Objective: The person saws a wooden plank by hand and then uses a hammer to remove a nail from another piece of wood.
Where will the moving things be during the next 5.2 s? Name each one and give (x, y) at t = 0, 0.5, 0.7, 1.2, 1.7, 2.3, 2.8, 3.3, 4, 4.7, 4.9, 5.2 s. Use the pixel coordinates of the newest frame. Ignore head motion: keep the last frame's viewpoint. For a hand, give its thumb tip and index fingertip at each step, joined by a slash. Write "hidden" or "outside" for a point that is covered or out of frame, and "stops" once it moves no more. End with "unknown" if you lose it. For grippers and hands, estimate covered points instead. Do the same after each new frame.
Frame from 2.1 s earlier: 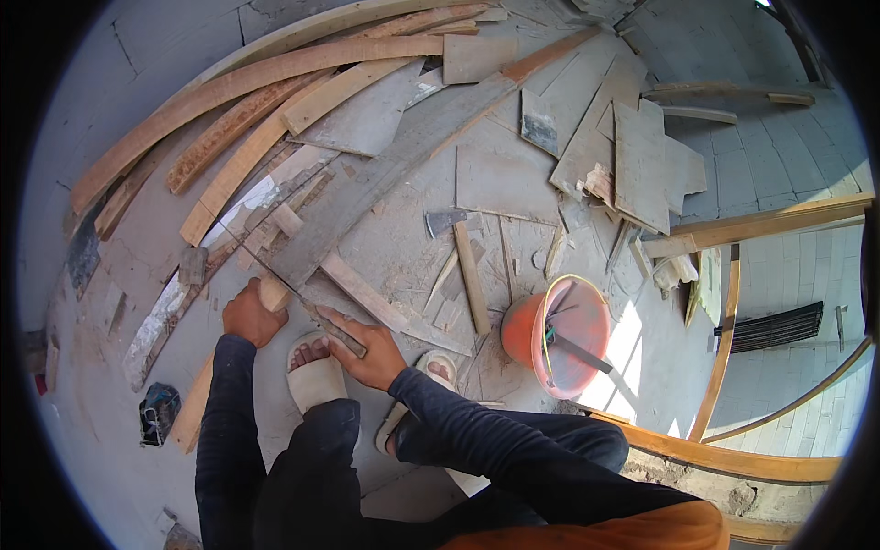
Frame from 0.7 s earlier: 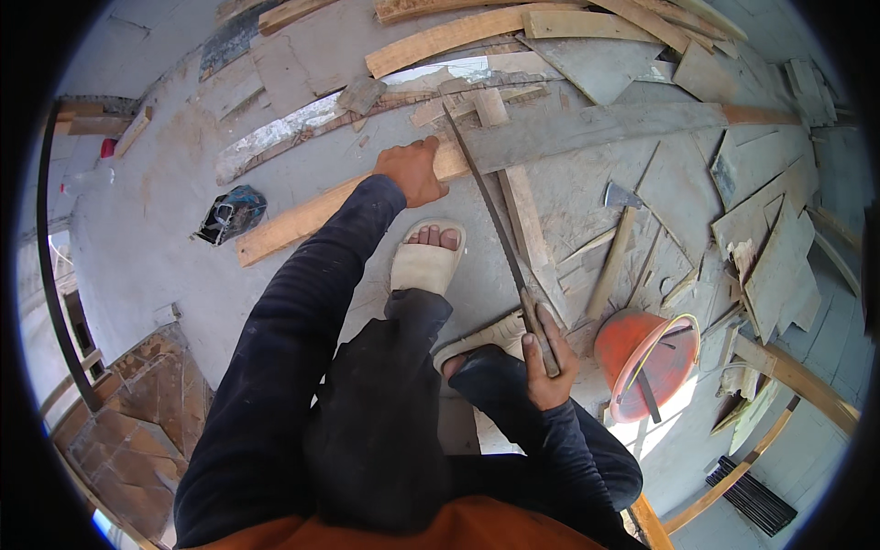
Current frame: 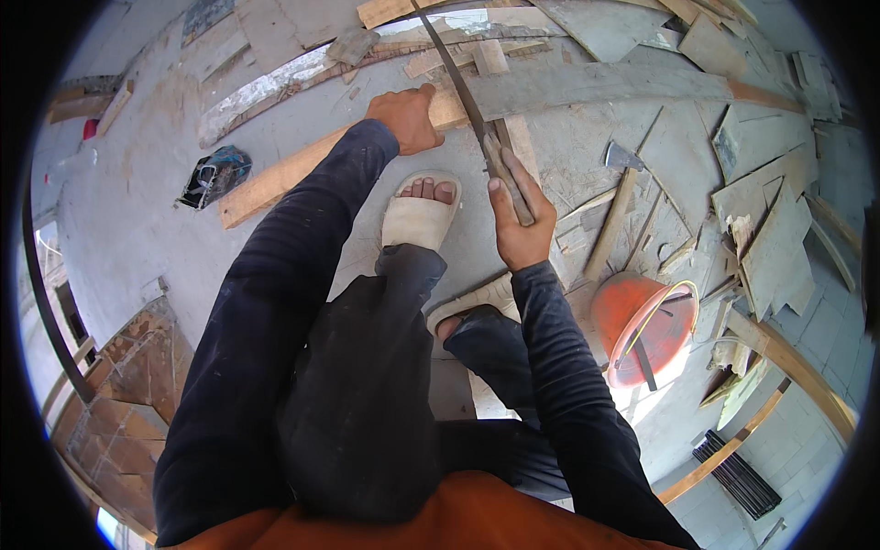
hand saw: (477, 124) (478, 133) (512, 232) (510, 239) (519, 230) (461, 118) (499, 189) (483, 151) (473, 136) (485, 126) (520, 230) (481, 116)
long grey-faced spliced plank: (598, 84) (598, 84) (588, 72) (579, 73) (587, 73) (599, 78) (597, 81) (596, 84) (605, 91) (613, 97) (597, 91) (605, 102)
short light wood offcut: (305, 168) (297, 168) (283, 178) (289, 181) (317, 162) (322, 168) (322, 166) (318, 164) (310, 194) (296, 191) (284, 200) (293, 194)
left hand: (435, 137)/(425, 95) (435, 139)/(424, 93) (423, 133)/(408, 93) (424, 141)/(411, 101) (436, 129)/(422, 96) (420, 142)/(418, 100) (414, 133)/(416, 106) (418, 128)/(421, 103) (424, 152)/(421, 120) (435, 148)/(432, 105) (425, 155)/(422, 112) (436, 149)/(433, 108)
right hand: (494, 187)/(504, 160) (491, 190)/(502, 161) (534, 318)/(544, 288) (535, 333)/(544, 303) (538, 315)/(549, 282) (477, 183)/(489, 152) (516, 260)/(528, 230) (508, 216)/(520, 188) (494, 196)/(505, 163) (504, 192)/(513, 161) (543, 314)/(552, 282) (502, 186)/(512, 159)

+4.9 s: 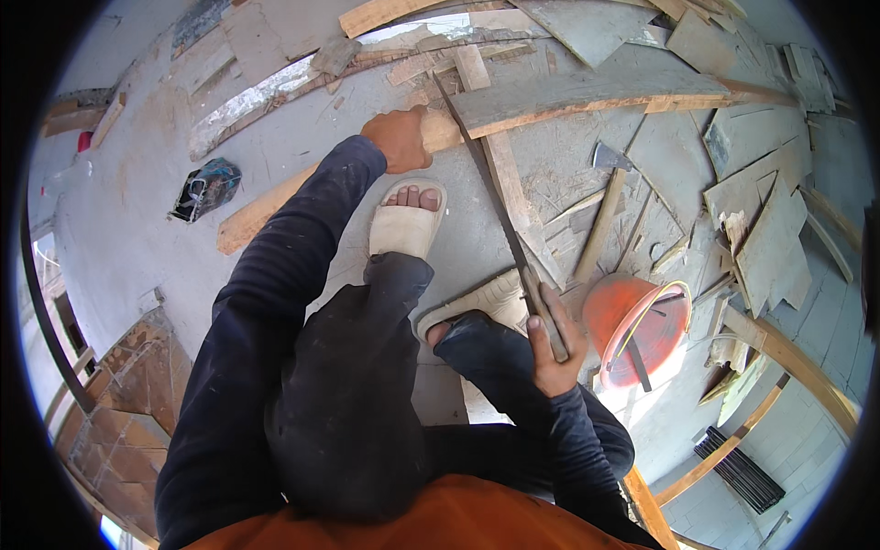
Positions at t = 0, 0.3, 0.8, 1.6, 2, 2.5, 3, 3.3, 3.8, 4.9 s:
hand saw: (510, 236) (471, 122) (468, 135) (478, 143) (504, 224) (510, 241) (509, 243) (488, 179) (468, 142) (495, 210)
short light wood offcut: (278, 203) (287, 198) (277, 203) (287, 193) (278, 201) (282, 198) (278, 199) (272, 197) (253, 221) (241, 236)
left hand: (418, 160)/(416, 117) (428, 154)/(426, 113) (423, 155)/(422, 109) (432, 154)/(426, 120) (422, 150)/(418, 116) (422, 149)/(419, 114) (422, 148)/(417, 113) (422, 147)/(419, 110) (422, 161)/(420, 125) (426, 164)/(420, 147)
right hand: (532, 320)/(542, 289) (492, 192)/(503, 165) (487, 193)/(496, 163) (499, 208)/(510, 179) (524, 297)/(535, 266) (532, 319)/(544, 288) (535, 319)/(544, 288) (514, 260)/(524, 231) (492, 206)/(501, 175) (530, 299)/(539, 268)

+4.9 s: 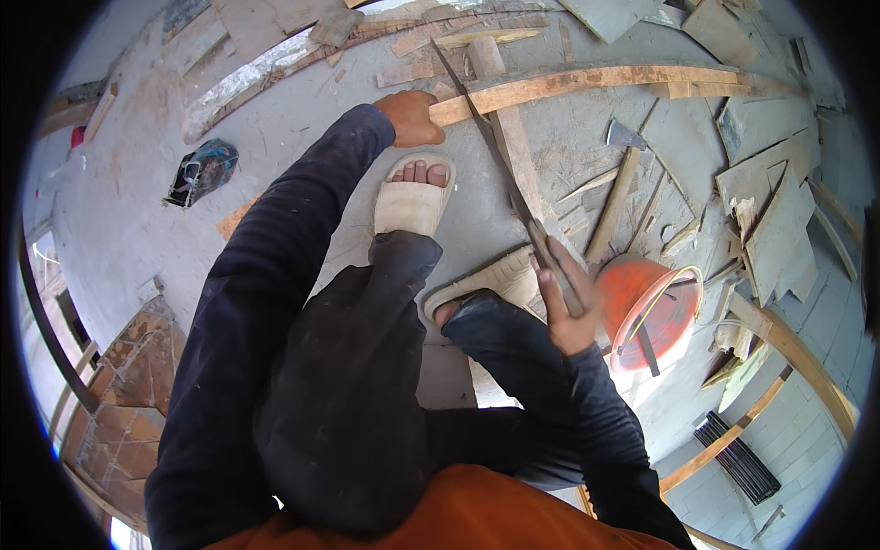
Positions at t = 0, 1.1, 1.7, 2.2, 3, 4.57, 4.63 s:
hand saw: (509, 186) (496, 132) (495, 145) (494, 147) (499, 154) (495, 142) (499, 167)
long grey-faced spliced plank: (598, 77) (612, 83) stops
right hand: (545, 279)/(554, 247) (510, 194)/(518, 162) (519, 223)/(526, 191) (518, 226)/(527, 194) (523, 243)/(532, 213) (511, 202)/(520, 175) (523, 247)/(532, 219)

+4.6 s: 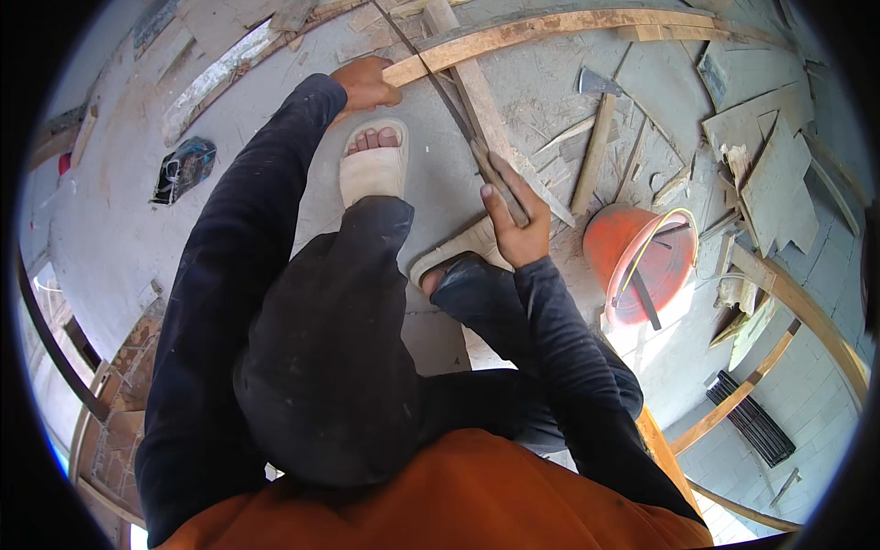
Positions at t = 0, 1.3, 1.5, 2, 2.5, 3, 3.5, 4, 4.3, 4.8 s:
hand saw: (459, 121) (443, 98) (468, 159) (469, 156) (472, 157) (481, 186) (488, 196) (479, 186) (432, 82) (430, 73)
long grey-faced spliced plank: (571, 21) (554, 26) (557, 20) (571, 18) (573, 17) (562, 18) (563, 17) (567, 16) (580, 23) (589, 24)
left hand: (393, 95)/(386, 89) (391, 96)/(388, 79) (387, 97)/(383, 81) (385, 101)/(379, 84) (385, 98)/(382, 83) (386, 97)/(381, 83) (384, 99)/(381, 78) (384, 98)/(383, 80) (393, 95)/(394, 73) (392, 95)/(392, 67)
right hand: (494, 198)/(501, 169) (478, 179)/(486, 146) (509, 237)/(515, 204) (507, 241)/(512, 208) (509, 244)/(518, 209) (512, 264)/(521, 231) (519, 274)/(526, 244) (510, 266)/(517, 233) (461, 152)/(471, 121) (463, 149)/(472, 120)

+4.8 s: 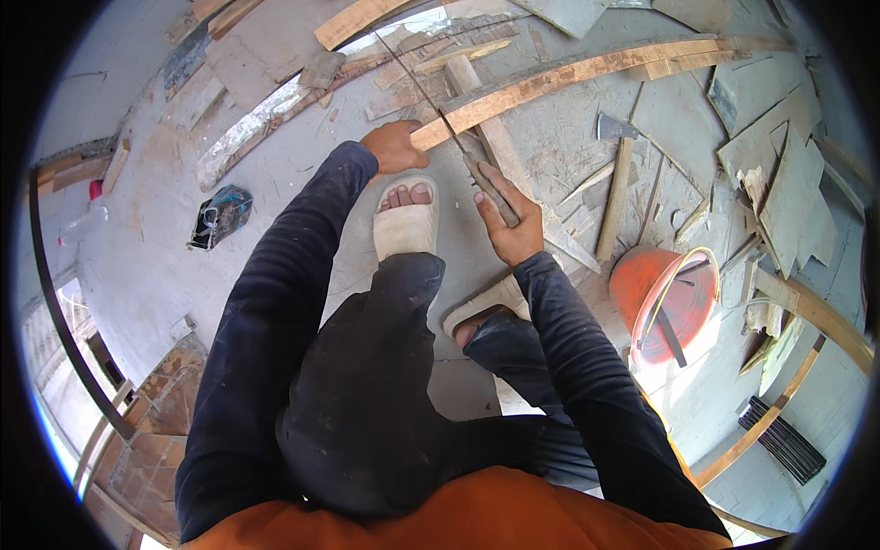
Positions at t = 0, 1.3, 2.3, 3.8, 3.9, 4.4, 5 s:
hand saw: (450, 133) (476, 218) (750, 322) (599, 256) (603, 239) stops
long grey-faced spliced plank: (591, 67) (574, 66) (647, 52) (632, 67) (619, 69) (610, 69) (610, 74)
short light wood offcut: hidden (267, 258) (317, 162) stops
left hand: (416, 157)/(414, 128) (414, 169)/(414, 139) (459, 90)/(460, 116) (453, 159)/(453, 116) (453, 159)/(450, 117) (455, 165)/(444, 124) (378, 196)/(370, 159)
right hand: (485, 208)/(491, 179) (529, 293)/(536, 264) (714, 408)/(725, 376) (524, 329)/(548, 311) (522, 333)/(546, 316) (526, 339)/(549, 324) (519, 341)/(542, 325)

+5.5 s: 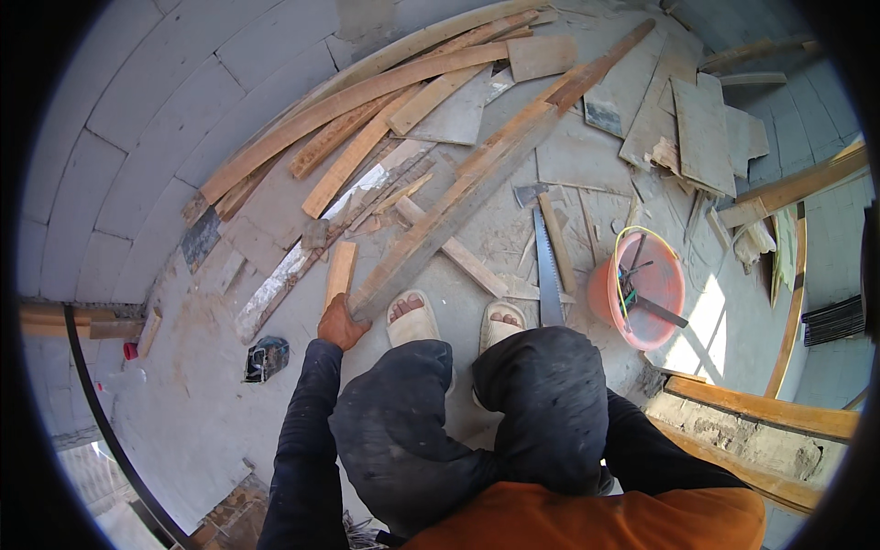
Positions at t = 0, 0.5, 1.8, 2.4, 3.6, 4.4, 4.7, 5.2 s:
long grey-faced spliced plank: (481, 172) (502, 154) (488, 173) (480, 189) stops
short pale wooden batten: (457, 252) (457, 254) (499, 229) stops
long reddish-brown board: (330, 107) (330, 107) (330, 107) (330, 107) (330, 107) (342, 104) (351, 100) (369, 159)
left hand: (371, 321)/(351, 298) (385, 308)/(366, 283) (330, 375)/(312, 363) (266, 348)/(251, 320) outside (266, 176)/(252, 140) (268, 182)/(256, 155) (259, 166)/(246, 147)
right hand: (544, 365)/(559, 344) (484, 297)/(494, 263) (525, 295)/(538, 272) (635, 322)/(614, 287) (521, 387)/(524, 324) (554, 338)/(563, 298) (562, 314)/(562, 280) (551, 301)/(553, 270)

